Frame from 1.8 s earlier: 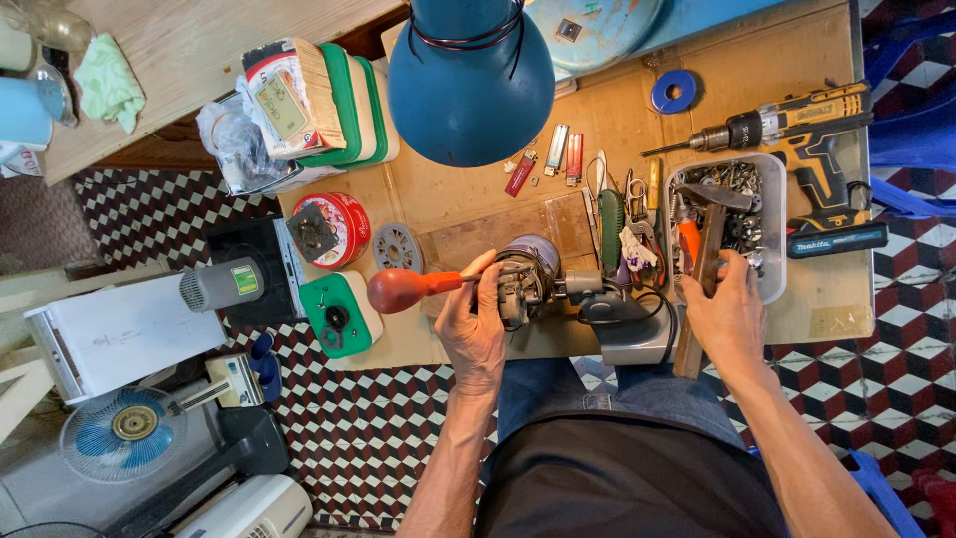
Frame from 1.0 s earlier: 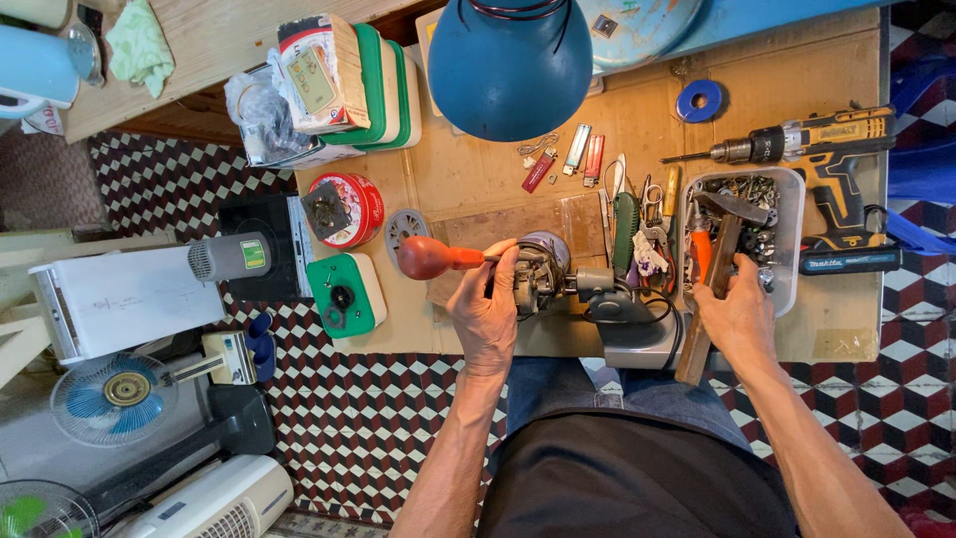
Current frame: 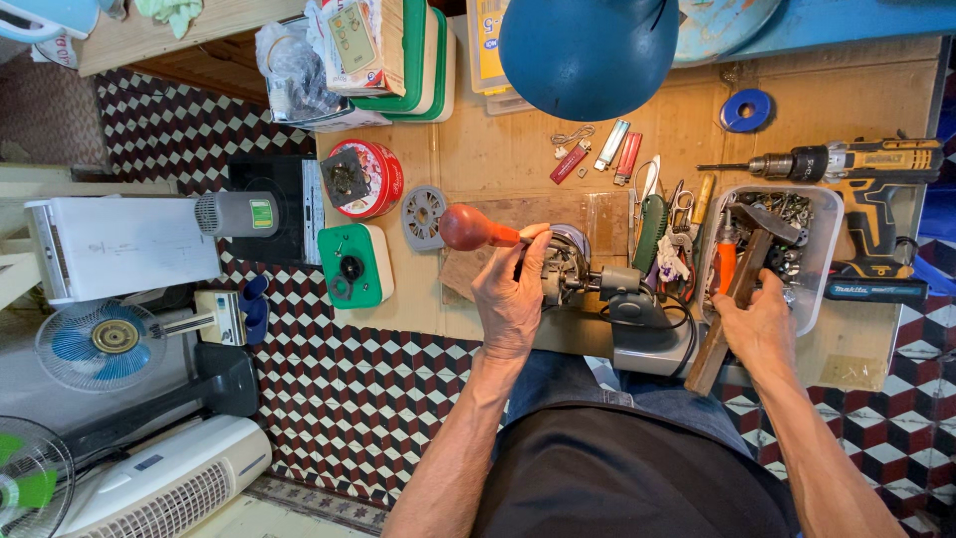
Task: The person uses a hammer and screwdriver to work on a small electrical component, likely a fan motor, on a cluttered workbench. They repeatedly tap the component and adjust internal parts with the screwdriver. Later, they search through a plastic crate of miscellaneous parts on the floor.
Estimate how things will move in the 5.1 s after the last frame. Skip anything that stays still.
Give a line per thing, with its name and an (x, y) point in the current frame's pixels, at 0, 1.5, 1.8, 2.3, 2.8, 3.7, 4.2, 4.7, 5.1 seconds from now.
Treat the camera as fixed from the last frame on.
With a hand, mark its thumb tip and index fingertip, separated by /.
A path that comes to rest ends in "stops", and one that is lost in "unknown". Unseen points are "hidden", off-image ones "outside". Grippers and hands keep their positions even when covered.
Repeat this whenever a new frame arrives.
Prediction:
wooden-handled hammer: (741, 287) (730, 279) (726, 276) (740, 305) (708, 323) (723, 335) (718, 338) (715, 337) (703, 312)
left hand: (544, 242)/(537, 231) (537, 248)/(524, 248) (541, 245)/(535, 241) (534, 245)/(532, 236) (526, 240)/(526, 233) (526, 240)/(524, 231) (532, 243)/(532, 235) (534, 243)/(534, 234) (541, 235)/(540, 224)
right hand: (715, 296)/(765, 272) (703, 291)/(751, 265) (702, 291)/(749, 264) (712, 302)/(725, 300) (680, 316)/(692, 314) (697, 335)/(710, 332) (692, 339)/(710, 325) (688, 341)/(707, 328) (675, 328)/(692, 311)

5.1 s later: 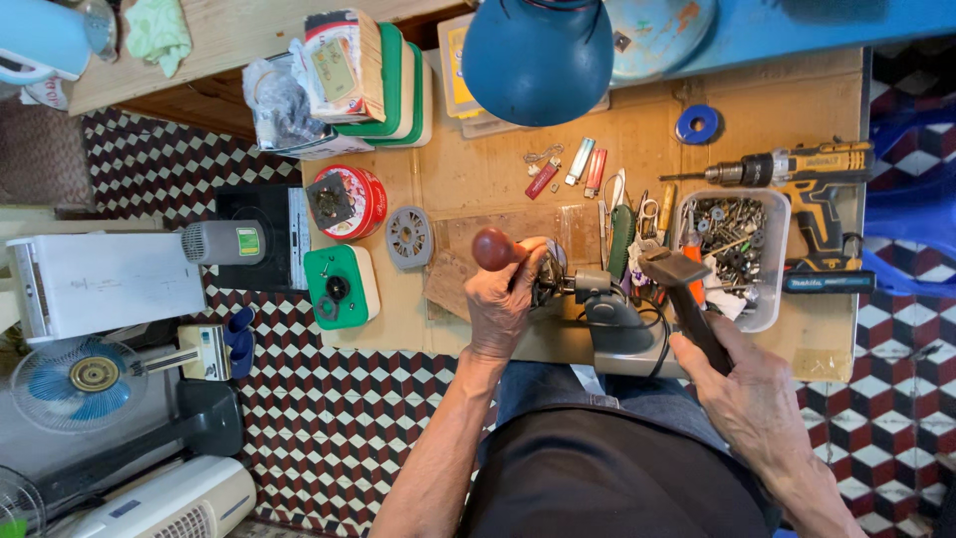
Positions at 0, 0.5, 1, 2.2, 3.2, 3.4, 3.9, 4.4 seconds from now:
red-handled screwdriver: (511, 253) (530, 228) hidden (505, 208) (505, 204) (510, 200) (510, 205) (413, 222)
wooden-handled hammer: (699, 326) (588, 208) (551, 226) hidden (536, 209) (540, 199) (549, 154) (746, 262)
left hand: (541, 254)/(540, 243) (554, 231)/(547, 222) (545, 219)/(537, 212) (533, 222)/(526, 217) (535, 218)/(527, 211) (535, 215)/(527, 208) (534, 213)/(527, 209) (466, 208)/(468, 199)
right hand: (673, 342)/(689, 325) (610, 243)/(604, 170) (584, 259)/(557, 176) (506, 159)/outside (562, 233)/(558, 164) (567, 226)/(568, 163) (614, 205)/(602, 129) (737, 275)/(756, 242)

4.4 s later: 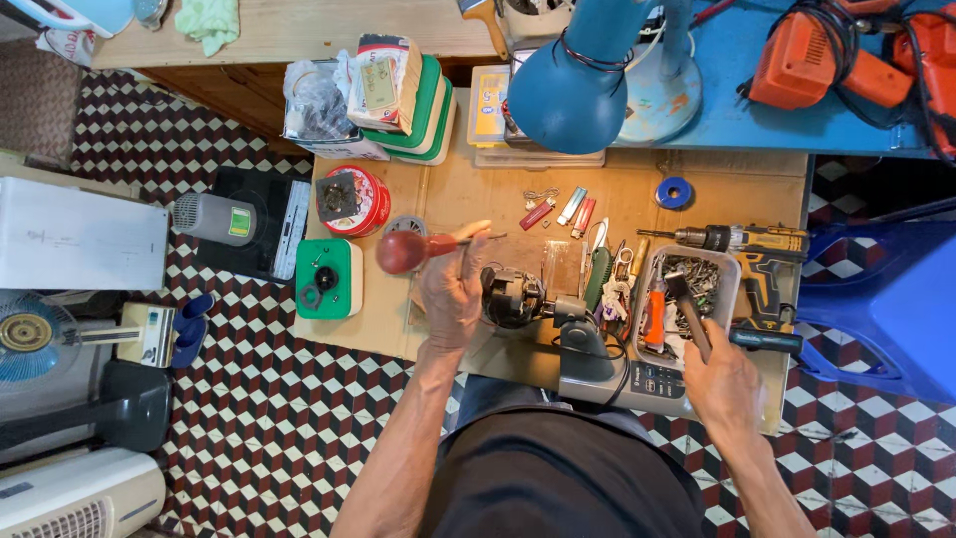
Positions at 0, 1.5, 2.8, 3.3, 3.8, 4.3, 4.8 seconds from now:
red-handled screwdriver: (436, 245) (476, 276) stops
wooden-handled hammer: (698, 329) (707, 371) stops
fan motor on gray stand: (556, 317) (541, 326) stops
left hand: (483, 242)/(485, 235) (544, 316)/(548, 316) (548, 318)/(551, 318) (550, 310)/(553, 307) (541, 306)/(542, 309) (547, 324)/(543, 329) (549, 324)/(550, 329)
right hand: (689, 339)/(706, 315) (517, 364)/(551, 362) stops

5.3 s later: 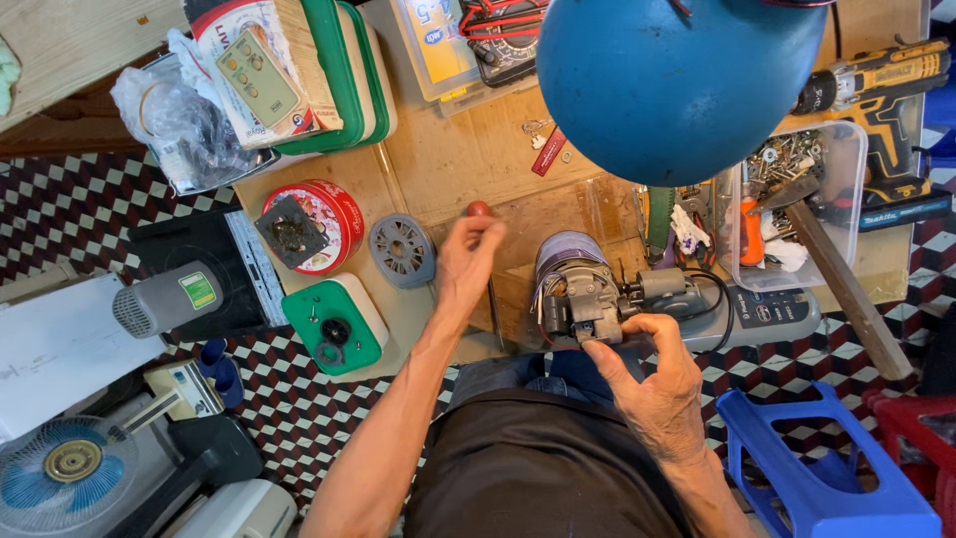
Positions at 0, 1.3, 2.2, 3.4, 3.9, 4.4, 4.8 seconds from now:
fan motor on gray stand: (615, 306) (590, 294) (649, 356) (679, 392) (630, 336) (607, 304) (597, 302)
left hand: (502, 227)/(497, 224) (591, 311)/(566, 224) (563, 313)/(544, 261) (617, 339)/(640, 325) (529, 271)/(549, 262) (545, 269)/(554, 251) (529, 261)/(537, 244)
right hand: (591, 347)/(631, 324) (621, 333)/(636, 271) (675, 409)/(699, 368) (673, 447)/(705, 414) (628, 375)/(646, 335) (606, 346)/(612, 304) (602, 352)/(617, 293)

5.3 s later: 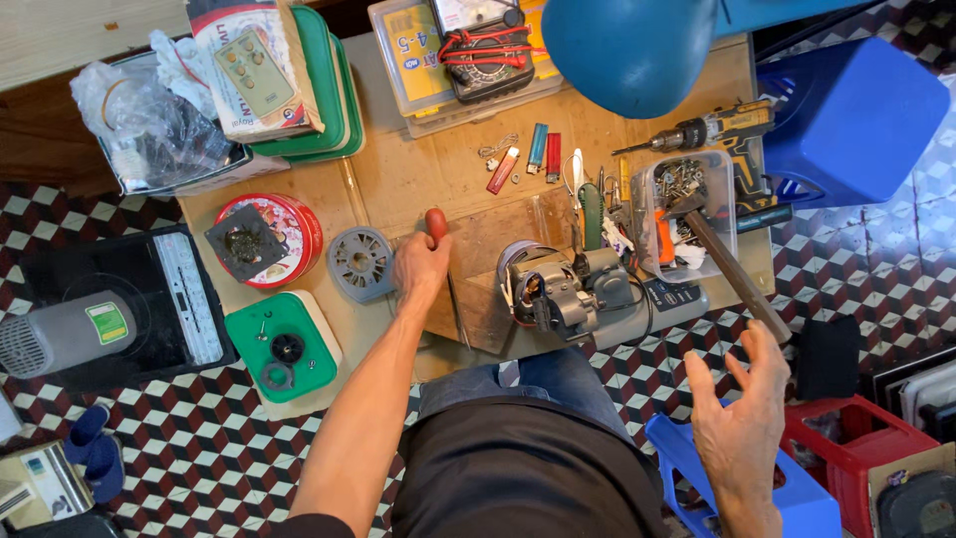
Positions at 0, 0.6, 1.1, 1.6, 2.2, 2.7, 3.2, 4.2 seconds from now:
red-handled screwdriver: (444, 262) (356, 338) (487, 335) (516, 326) (513, 325) (512, 323) (528, 320) (560, 296)
wooden-handled hammer: (724, 262) (688, 229) (660, 220) (650, 229) (649, 224) (648, 222) (648, 223) (717, 326)
left hand: (451, 237)/(432, 246) (352, 332)/(304, 320) (511, 305)/(498, 298) (531, 305)/(513, 303) (526, 303)/(509, 301) (527, 301)/(510, 299) (540, 301)/(527, 289) (559, 280)/(550, 266)
right hand: (690, 356)/(755, 317) (676, 255)/(699, 224) (654, 236)/(667, 202) (646, 241)/(653, 209) (646, 240)/(651, 209) (646, 241)/(651, 210) (646, 243)/(653, 212) (701, 351)/(688, 320)

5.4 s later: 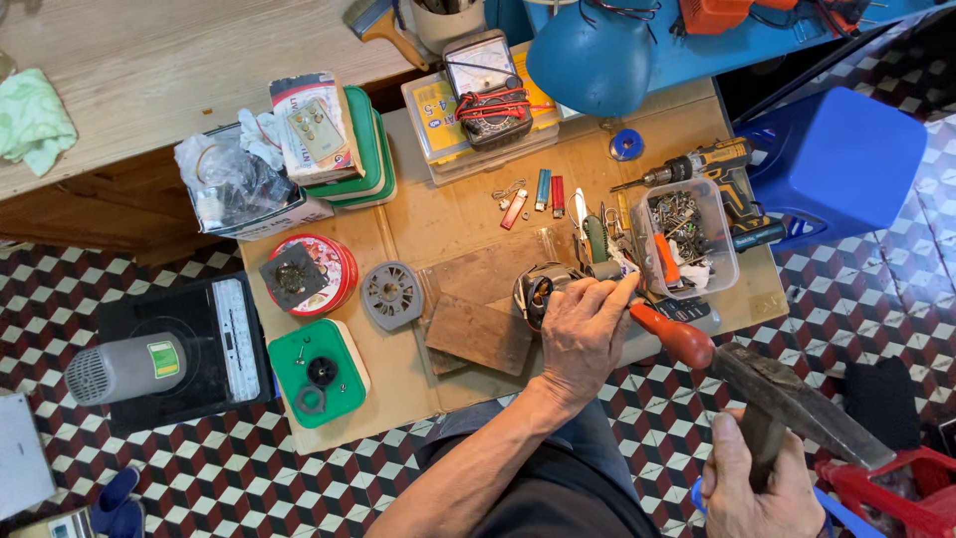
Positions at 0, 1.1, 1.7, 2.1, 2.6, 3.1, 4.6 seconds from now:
red-handled screwdriver: (645, 315) (670, 337) (673, 312) (676, 310) (677, 314) (671, 351) (671, 308)
wooden-handled hammer: (765, 433) (834, 466) (835, 447) (836, 435) (854, 508) outside (819, 402)
left hand: (634, 309)/(633, 274) (728, 367)/(699, 352) (731, 335)/(718, 324) (728, 328)/(724, 309) (729, 339)/(724, 321) (725, 378)/(680, 368) (709, 332)/(708, 306)
right hand: (725, 421)/(740, 409) (785, 445)/(805, 428) (837, 460)/(841, 447) (814, 450)/(833, 437) (917, 523)/(873, 516) (914, 521)/(853, 527) (801, 419)/(831, 389)

